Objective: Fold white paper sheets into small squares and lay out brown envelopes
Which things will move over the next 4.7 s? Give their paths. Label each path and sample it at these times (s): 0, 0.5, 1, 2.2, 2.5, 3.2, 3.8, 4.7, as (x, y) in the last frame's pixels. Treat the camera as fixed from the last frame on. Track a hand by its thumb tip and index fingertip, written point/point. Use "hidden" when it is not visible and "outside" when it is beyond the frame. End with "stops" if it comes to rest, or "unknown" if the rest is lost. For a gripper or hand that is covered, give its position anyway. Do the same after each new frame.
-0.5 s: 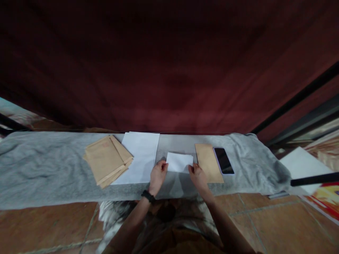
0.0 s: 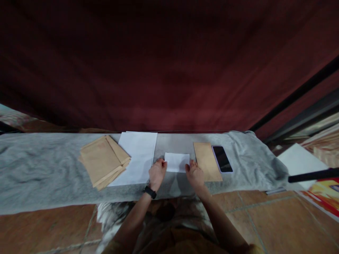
left hand: (165, 163)/(164, 164) (165, 162)/(164, 162) (166, 162)/(163, 161) (178, 178)/(177, 166) (177, 179)/(177, 166) (169, 174)/(166, 163) (175, 164)/(172, 154) (169, 163)/(164, 153)
right hand: (188, 165)/(191, 163) (187, 166)/(186, 157) (179, 169)/(181, 158) (181, 171)/(179, 162) (177, 176)/(175, 166) (182, 181)/(186, 168) (183, 179)/(186, 168) (181, 165)/(187, 156)

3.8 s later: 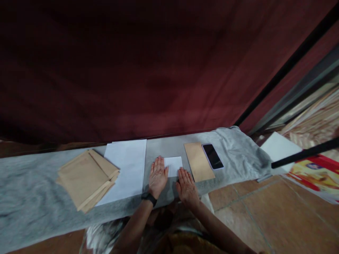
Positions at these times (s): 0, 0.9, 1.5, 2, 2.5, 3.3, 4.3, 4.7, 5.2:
folded white paper sheet: (171, 167) (166, 168) (169, 167) (160, 161) (166, 169) (166, 172) stops
left hand: (167, 169)/(163, 159) (161, 169)/(155, 159) (165, 178)/(170, 169) (158, 172)/(161, 171) (154, 176)/(147, 169) (171, 179)/(171, 170) (168, 175)/(162, 164) (170, 174)/(163, 164) (174, 175)/(173, 164)
right hand: (177, 183)/(179, 171) (174, 169)/(179, 159) (178, 169)/(178, 160) (182, 171)/(177, 166) (180, 168)/(177, 166) (181, 172)/(178, 165) (174, 176)/(176, 165) (177, 186)/(178, 173) (179, 192)/(178, 180)

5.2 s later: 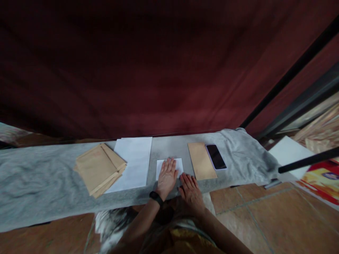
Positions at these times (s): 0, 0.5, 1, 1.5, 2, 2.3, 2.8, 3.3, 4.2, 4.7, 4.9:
left hand: (177, 171)/(176, 162) (181, 170)/(183, 161) (172, 191)/(175, 179) (168, 184)/(166, 173) (169, 174)/(166, 163) (172, 176)/(165, 164) (171, 174)/(167, 163) (181, 169)/(183, 161) (168, 178)/(169, 167) (170, 178)/(168, 167) (169, 178)/(165, 165)
right hand: (181, 188)/(180, 177) (181, 189)/(179, 177) (181, 188)/(180, 177) (174, 181)/(174, 170) (175, 171)/(177, 161) (177, 171)/(179, 161) (176, 185)/(177, 172) (179, 187)/(177, 177) (173, 174)/(172, 166) (176, 162)/(173, 159) (176, 159)/(174, 160)

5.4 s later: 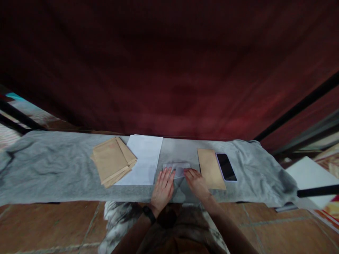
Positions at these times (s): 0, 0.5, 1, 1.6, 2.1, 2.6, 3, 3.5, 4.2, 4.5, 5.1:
left hand: (171, 184)/(175, 172) (180, 178)/(182, 168) (179, 178)/(177, 166) (175, 177)/(170, 165) (176, 176)/(172, 165) (192, 178)/(190, 166) (181, 180)/(176, 167) (178, 183)/(176, 170) (174, 181)/(168, 169) (180, 177)/(177, 165) (187, 174)/(189, 165)
right hand: (187, 177)/(182, 175) (186, 176)/(182, 169) (186, 176)/(187, 166) (182, 175)/(186, 165) (186, 192)/(189, 178) (186, 191)/(189, 180) (186, 193)/(189, 179) (181, 184)/(181, 174) (183, 183)/(187, 171) (184, 183)/(187, 171) (186, 191)/(186, 180)

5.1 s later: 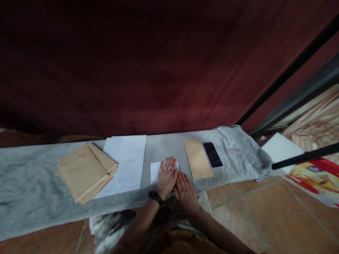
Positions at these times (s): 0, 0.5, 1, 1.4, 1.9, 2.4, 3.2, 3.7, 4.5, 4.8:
folded white paper sheet: (164, 171) (164, 172) (166, 171) (165, 171) (164, 172) (164, 153) (168, 171) stops
left hand: (175, 170)/(176, 160) (175, 170)/(176, 160) (162, 173)/(159, 161) (165, 184)/(164, 171) (167, 187)/(166, 173) (164, 190)/(164, 176) (173, 179)/(175, 167) (180, 174)/(182, 165) (168, 181)/(168, 169) (165, 187)/(170, 175)
right hand: (176, 188)/(175, 177) (176, 192)/(176, 178) (176, 191)/(177, 178) (176, 193)/(176, 178) (175, 167)/(170, 161) (176, 156)/(172, 155) (179, 181)/(173, 171) (183, 194)/(179, 181) (182, 190)/(179, 180) (170, 182)/(168, 170)

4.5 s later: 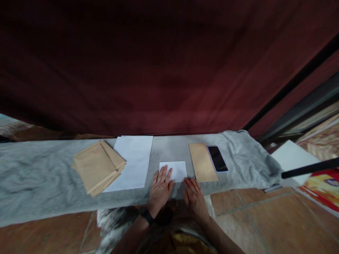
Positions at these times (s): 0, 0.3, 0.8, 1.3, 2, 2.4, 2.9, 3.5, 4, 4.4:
left hand: (172, 181)/(172, 169) (169, 187)/(174, 176) (171, 194)/(172, 182) (165, 204)/(166, 186) (182, 183)/(182, 171) (170, 179)/(168, 166) (170, 178)/(166, 165) (164, 173)/(164, 169) (159, 169)/(160, 169) (158, 168)/(162, 163)
right hand: (185, 191)/(183, 181) (174, 182)/(172, 171) (166, 175)/(166, 166) (172, 182)/(176, 169) (181, 197)/(180, 184) (183, 176)/(178, 169) (181, 164)/(178, 166) (180, 174)/(181, 176) (182, 176)/(183, 177) (184, 174)/(184, 167)

